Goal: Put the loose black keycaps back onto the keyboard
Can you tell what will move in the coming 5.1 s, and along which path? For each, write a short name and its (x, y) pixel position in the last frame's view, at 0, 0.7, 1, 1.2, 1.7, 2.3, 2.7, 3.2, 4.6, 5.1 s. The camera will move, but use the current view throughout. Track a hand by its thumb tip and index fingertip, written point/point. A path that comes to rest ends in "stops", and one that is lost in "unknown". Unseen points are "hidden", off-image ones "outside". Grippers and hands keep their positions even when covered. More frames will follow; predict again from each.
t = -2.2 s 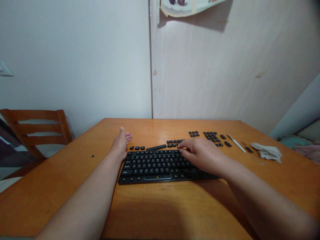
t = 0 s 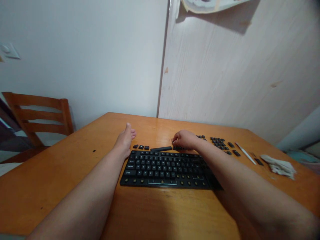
small black keycap: (174, 142) (181, 171) (179, 173) (178, 174) (179, 175) (178, 175) (179, 175) hidden (178, 175) (178, 174)
right hand: (175, 144)/(174, 143) (184, 173)/(181, 173) (183, 176)/(182, 178) (183, 176)/(180, 177) (182, 177)/(183, 180) (182, 176)/(186, 182) (183, 176)/(188, 184) (185, 179)/(186, 185) (188, 183)/(191, 191) (188, 181)/(186, 186)

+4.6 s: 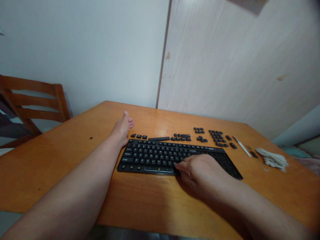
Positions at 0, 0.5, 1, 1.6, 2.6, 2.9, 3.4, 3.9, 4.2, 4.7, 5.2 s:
small black keycap: (175, 135) (175, 135) (175, 135) (175, 135) (175, 134) (174, 134) (175, 133) (175, 133) (175, 133) (177, 135) (182, 161)
right hand: (183, 171)/(185, 178) (184, 170)/(182, 174) (190, 158)/(182, 159) (182, 135)/(180, 135) (177, 135)/(175, 135) (177, 135)/(175, 133) (177, 135)/(175, 133) (176, 136)/(176, 132) (176, 136)/(175, 134) (179, 138)/(179, 136) (187, 165)/(185, 165)

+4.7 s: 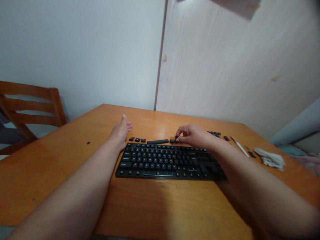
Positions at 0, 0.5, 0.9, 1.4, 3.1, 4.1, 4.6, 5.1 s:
small black keycap: (176, 138) (181, 164) (180, 166) stops
right hand: (177, 140)/(178, 138) (186, 168)/(184, 168) (185, 170)/(185, 171) (184, 170)/(185, 173) (185, 181)/(176, 168) (193, 176)/(185, 173) (188, 176)/(185, 179) (189, 177)/(184, 177)

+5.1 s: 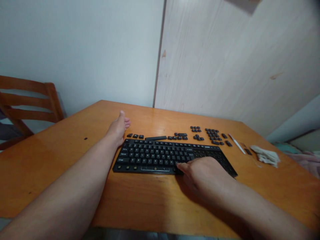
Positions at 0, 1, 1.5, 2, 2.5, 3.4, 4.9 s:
small black keycap: (176, 134) (176, 134) (176, 133) (175, 133) (175, 133) (183, 161) (182, 163)
right hand: (185, 172)/(181, 173) (183, 134)/(182, 133) (178, 135)/(177, 133) (178, 135)/(176, 134) (177, 135)/(176, 134) (188, 165)/(187, 166) (188, 168)/(191, 174)

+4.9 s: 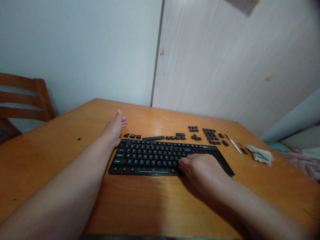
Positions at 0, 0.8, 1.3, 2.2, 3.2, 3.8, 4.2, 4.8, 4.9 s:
wide black shift keycap: (181, 135) (181, 135) (181, 135) (181, 135) (180, 134) (180, 132) (179, 133) (187, 138) (192, 144)
right hand: (187, 168)/(189, 175) (190, 171)/(189, 177) (190, 171)/(191, 178) (195, 158)/(190, 160) (185, 134)/(183, 133) (182, 133)/(180, 133) (181, 135)/(180, 133) (189, 139)/(186, 139) (191, 147)/(188, 146)

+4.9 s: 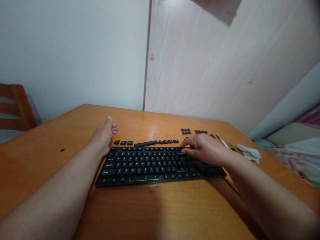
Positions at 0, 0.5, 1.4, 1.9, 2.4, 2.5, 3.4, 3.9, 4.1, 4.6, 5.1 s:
wide black shift keycap: (184, 148) (184, 168) stops
right hand: (184, 151)/(181, 150) (188, 171)/(186, 173) (186, 172)/(191, 177) (190, 176)/(184, 169) (195, 185)/(182, 167) (196, 183)/(183, 167) (191, 188)/(179, 171) (191, 185)/(181, 173) (192, 184)/(182, 172) (191, 183)/(180, 171) (196, 179)/(186, 165)

